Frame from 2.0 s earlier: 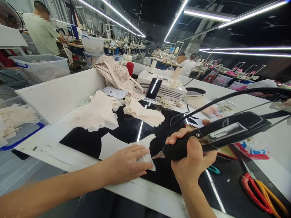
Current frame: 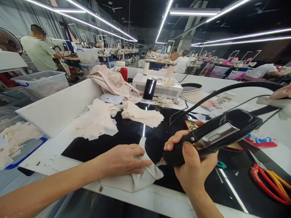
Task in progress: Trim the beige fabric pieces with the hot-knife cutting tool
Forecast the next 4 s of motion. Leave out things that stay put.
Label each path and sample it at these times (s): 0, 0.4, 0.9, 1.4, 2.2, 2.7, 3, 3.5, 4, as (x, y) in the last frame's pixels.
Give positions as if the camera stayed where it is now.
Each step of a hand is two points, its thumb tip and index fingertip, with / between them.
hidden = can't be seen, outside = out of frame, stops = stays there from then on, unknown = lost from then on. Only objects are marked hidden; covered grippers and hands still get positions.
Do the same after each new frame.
black hot-knife cutter: (213, 137) (214, 135) (211, 131) (204, 128) (197, 128) (196, 130) (197, 130) (195, 126) (190, 122)
pale beige fabric piece: (136, 173) (137, 172) (138, 172) (139, 172) (135, 173) (136, 175) (136, 176) (136, 178) (138, 179)
left hand: (143, 171)/(150, 163) (145, 179)/(150, 165) (145, 179)/(151, 165) (147, 180)/(151, 166) (143, 167)/(142, 160) (139, 166)/(143, 158) (138, 171)/(145, 161) (139, 173)/(145, 162) (140, 174)/(146, 163)
right hand: (182, 139)/(196, 125) (183, 138)/(196, 124) (181, 134)/(195, 120) (172, 129)/(186, 119) (170, 130)/(183, 119) (169, 131)/(185, 119) (169, 133)/(184, 120) (166, 128)/(179, 117) (159, 124)/(174, 112)

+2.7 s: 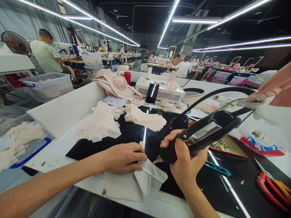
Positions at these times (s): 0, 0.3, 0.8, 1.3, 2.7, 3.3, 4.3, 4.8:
black hot-knife cutter: (200, 135) (200, 135) (193, 131) (183, 127) (255, 133) stops
pale beige fabric piece: (139, 179) (139, 180) (139, 182) (140, 183) (138, 184) (133, 185) (138, 196) (134, 203)
teal thread snips: (216, 168) (216, 168) (216, 168) (216, 168) hidden (199, 158) outside outside
left hand: (142, 170)/(146, 162) (141, 175)/(147, 166) (141, 177)/(148, 166) (143, 178)/(149, 167) (153, 167)/(152, 166) (153, 165)/(144, 167) (158, 178)/(152, 178) (155, 188)/(144, 198)
right hand: (174, 135)/(190, 124) (174, 138)/(189, 125) (171, 132)/(184, 122) (164, 128)/(178, 117) (192, 146)/(193, 130) (208, 166)/(208, 167) outside outside/(169, 211)

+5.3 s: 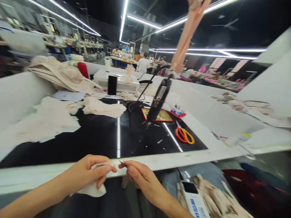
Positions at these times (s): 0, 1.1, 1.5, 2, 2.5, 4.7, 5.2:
pale beige fabric piece: (93, 188) (93, 191) (94, 193) (95, 195) (95, 195) (95, 179) (98, 160)
teal thread snips: (124, 165) (109, 174) (104, 177) (109, 178) (111, 177) (140, 148) (146, 131)
left hand: (116, 170)/(115, 178) (112, 179)/(106, 193) (112, 182)/(111, 192) (111, 182)/(111, 193) (113, 181)/(100, 197) (113, 155)/(113, 161) (110, 146)/(109, 151)
right hand: (128, 167)/(117, 169) (124, 176)/(117, 175) (122, 179)/(112, 182) (120, 178)/(114, 185) (122, 177)/(115, 182) (147, 152)/(142, 146) unknown

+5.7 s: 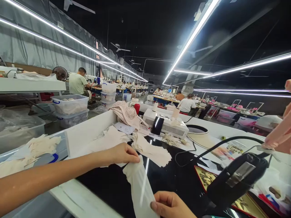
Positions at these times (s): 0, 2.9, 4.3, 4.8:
pale beige fabric piece: (140, 187) (124, 215) (133, 192) (132, 193)
left hand: (141, 161)/(139, 164) (136, 179)/(131, 193) (120, 200)/(107, 193) (149, 209)/(148, 212)

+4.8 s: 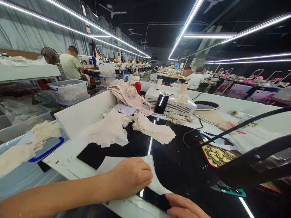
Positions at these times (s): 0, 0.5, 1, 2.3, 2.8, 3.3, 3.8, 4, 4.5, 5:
black hot-knife cutter: (257, 165) (274, 173) (231, 144) (210, 139) (211, 138) (205, 139) (206, 140) (205, 139) stops
pale beige fabric piece: (134, 168) (140, 170) (133, 171) (130, 171) (130, 170) (129, 170) (127, 169) stops
left hand: (150, 180)/(149, 183) (155, 194)/(158, 198) (160, 181)/(163, 187) (163, 183)/(162, 186) (162, 181)/(163, 182) (161, 181)/(161, 182) (157, 182)/(161, 180) (159, 184)/(159, 180) (158, 183)/(158, 182) (157, 183)/(157, 183)

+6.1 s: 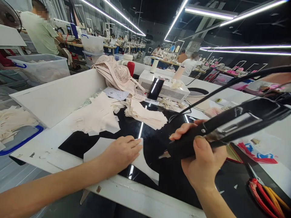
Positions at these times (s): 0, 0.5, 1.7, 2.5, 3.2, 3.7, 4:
black hot-knife cutter: (227, 127) (232, 149) (244, 149) (254, 159) (250, 163) (245, 166) (242, 167)
pale beige fabric piece: (121, 153) (119, 148) stops
left hand: (139, 151)/(141, 148) (148, 168)/(150, 174) (150, 168)/(152, 172) (153, 170)/(152, 175) (141, 166)/(145, 172) (145, 172)/(143, 174) (144, 173)/(144, 175)
right hand: (191, 133)/(194, 124) (200, 154)/(199, 138) (206, 154)/(204, 138) (212, 162)/(209, 145) (207, 166)/(206, 147) (209, 167)/(207, 149) (209, 168)/(209, 151)

